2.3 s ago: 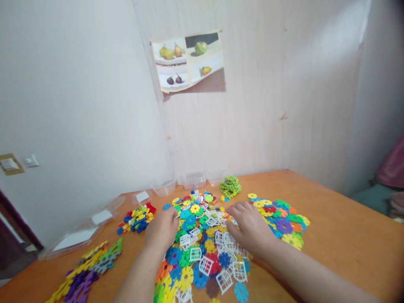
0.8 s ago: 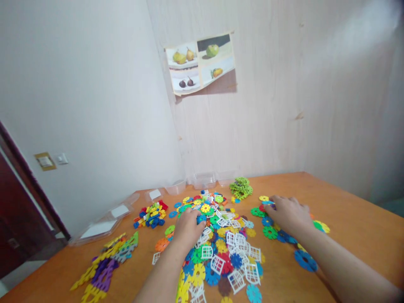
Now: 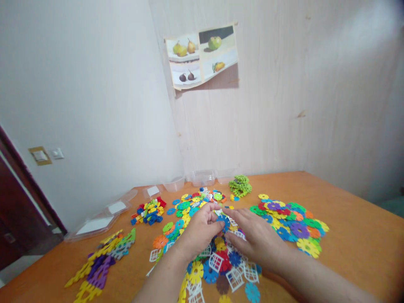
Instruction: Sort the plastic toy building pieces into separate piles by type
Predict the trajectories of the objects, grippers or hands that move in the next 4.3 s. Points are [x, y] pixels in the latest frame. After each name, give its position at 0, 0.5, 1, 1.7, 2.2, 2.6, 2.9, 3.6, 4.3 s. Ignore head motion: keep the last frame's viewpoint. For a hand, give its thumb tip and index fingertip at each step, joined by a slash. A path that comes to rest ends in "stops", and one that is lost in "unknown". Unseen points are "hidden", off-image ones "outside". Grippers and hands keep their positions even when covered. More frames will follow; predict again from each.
blue flower disc: [223, 223] [245, 209] [272, 204] hidden hidden hidden hidden hidden hidden
lime green flower disc: hidden hidden hidden hidden [200, 216] [227, 230] [250, 206] hidden hidden
left hand: [225, 224]/[224, 210] [212, 212]/[210, 204] [179, 215]/[178, 215] [181, 226]/[182, 225] [199, 216]/[198, 221] [227, 224]/[225, 215] [215, 213]/[213, 208] [192, 200]/[191, 204] [191, 201]/[190, 207]
right hand: [231, 234]/[223, 213] [243, 213]/[243, 205] [268, 204]/[277, 209] [245, 215]/[245, 209] [234, 225]/[230, 216] [224, 238]/[221, 226] [248, 210]/[250, 207] [275, 201]/[278, 206] [265, 205]/[269, 202]

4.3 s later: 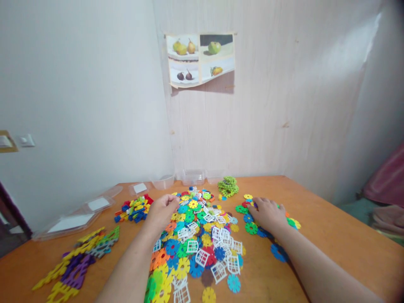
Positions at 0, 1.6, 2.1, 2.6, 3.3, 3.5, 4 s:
orange flower disc: hidden hidden hidden [184, 216] [246, 200] hidden hidden
left hand: [180, 199]/[179, 205] [180, 214]/[179, 212] [171, 232]/[174, 225] [182, 216]/[183, 222] [204, 224]/[207, 224] [197, 218]/[199, 219] [187, 216]/[188, 217]
right hand: [249, 205]/[253, 202] [212, 235]/[209, 219] [214, 232]/[210, 218] [213, 232]/[209, 214] [250, 196]/[248, 200] [259, 198]/[258, 204] [249, 203]/[247, 205]

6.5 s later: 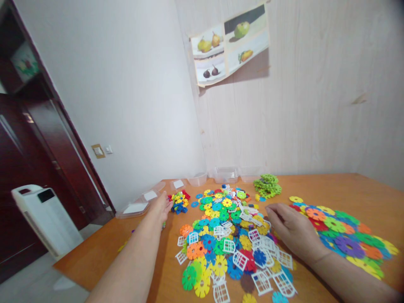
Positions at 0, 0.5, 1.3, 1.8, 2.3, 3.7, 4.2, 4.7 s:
turquoise flower disc: hidden hidden hidden hidden [216, 222] [220, 215] [248, 220] hidden
left hand: [166, 192]/[168, 196] [167, 189]/[170, 195] [197, 191]/[198, 194] [218, 214]/[217, 216] [224, 231]/[225, 219] [218, 210]/[218, 217] [234, 216]/[233, 214] [215, 211]/[215, 208]
right hand: [269, 213]/[267, 215] [269, 213]/[268, 216] [267, 214]/[264, 216] [258, 238]/[254, 225] [261, 219]/[269, 230] [257, 223]/[253, 225] [259, 222]/[261, 232] [317, 203]/[323, 217]

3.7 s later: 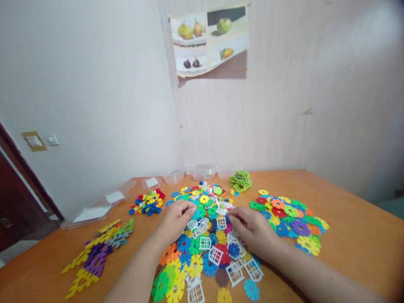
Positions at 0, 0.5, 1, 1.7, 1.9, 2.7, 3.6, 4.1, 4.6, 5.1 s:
turquoise flower disc: [196, 213] [224, 215] hidden hidden hidden hidden hidden hidden hidden hidden
green flower disc: hidden hidden hidden hidden hidden [200, 214] [224, 228] [267, 203] hidden hidden
blue flower disc: hidden hidden hidden hidden hidden hidden hidden hidden [201, 214] [221, 233]
left hand: [195, 208]/[194, 215] [211, 214]/[209, 211] [191, 210]/[192, 206] [201, 219]/[206, 216] [201, 217]/[205, 216] [196, 212]/[201, 214] [221, 223]/[219, 210] [200, 217]/[199, 212] [200, 212]/[201, 218] [221, 226]/[219, 215]
right hand: [232, 218]/[228, 220] [234, 216]/[235, 226] [279, 195]/[283, 207] [262, 207]/[261, 199] [262, 204]/[260, 198] [256, 208]/[255, 205] [226, 235]/[219, 218] [265, 205]/[271, 205] [246, 207]/[244, 199] [221, 243]/[216, 229]

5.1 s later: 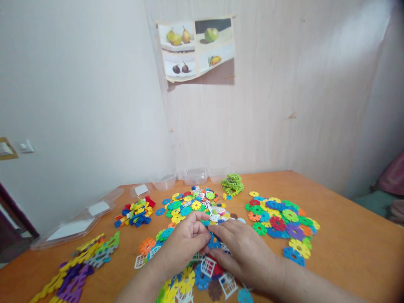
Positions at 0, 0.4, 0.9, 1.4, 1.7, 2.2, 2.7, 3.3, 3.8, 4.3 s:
blue flower disc: [213, 242] [252, 203] [262, 206] hidden hidden hidden hidden hidden hidden hidden
yellow flower disc: hidden hidden hidden [187, 223] [186, 223] [180, 219] [212, 239] [251, 205] [261, 206] hidden
left hand: [213, 235]/[211, 223] [177, 205]/[176, 204] [178, 221]/[179, 217] [181, 227]/[183, 225] [184, 226]/[182, 226] [177, 216]/[178, 224] [211, 226]/[209, 225] [188, 210]/[187, 208] [186, 225]/[187, 225] [184, 228]/[188, 226]
right hand: [213, 253]/[209, 238] [250, 204]/[252, 202] [258, 207]/[261, 204] [251, 209]/[252, 206] [248, 211]/[248, 208] [245, 209]/[244, 205] [216, 256]/[206, 224] [251, 207]/[250, 200] [260, 206]/[262, 206] [238, 216]/[236, 214]

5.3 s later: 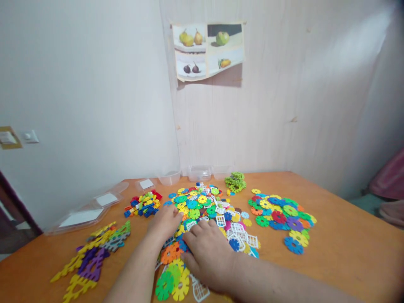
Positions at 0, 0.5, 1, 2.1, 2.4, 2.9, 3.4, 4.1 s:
blue flower disc: [183, 243] [210, 222] [272, 202] hidden hidden hidden hidden hidden
red flower disc: hidden hidden hidden hidden [224, 233] [241, 213] [278, 202] hidden
left hand: [180, 213]/[177, 218] [183, 214]/[180, 219] [190, 212]/[189, 216] [197, 216]/[195, 218] [197, 215]/[195, 218] [210, 228]/[213, 229] [215, 246]/[222, 246] [222, 252]/[221, 253]
right hand: [182, 257]/[189, 247] [207, 224]/[206, 221] [271, 204]/[272, 204] [225, 241]/[223, 244] [231, 228]/[228, 234] [247, 206]/[242, 202] [284, 194]/[284, 190] [255, 203]/[254, 200]

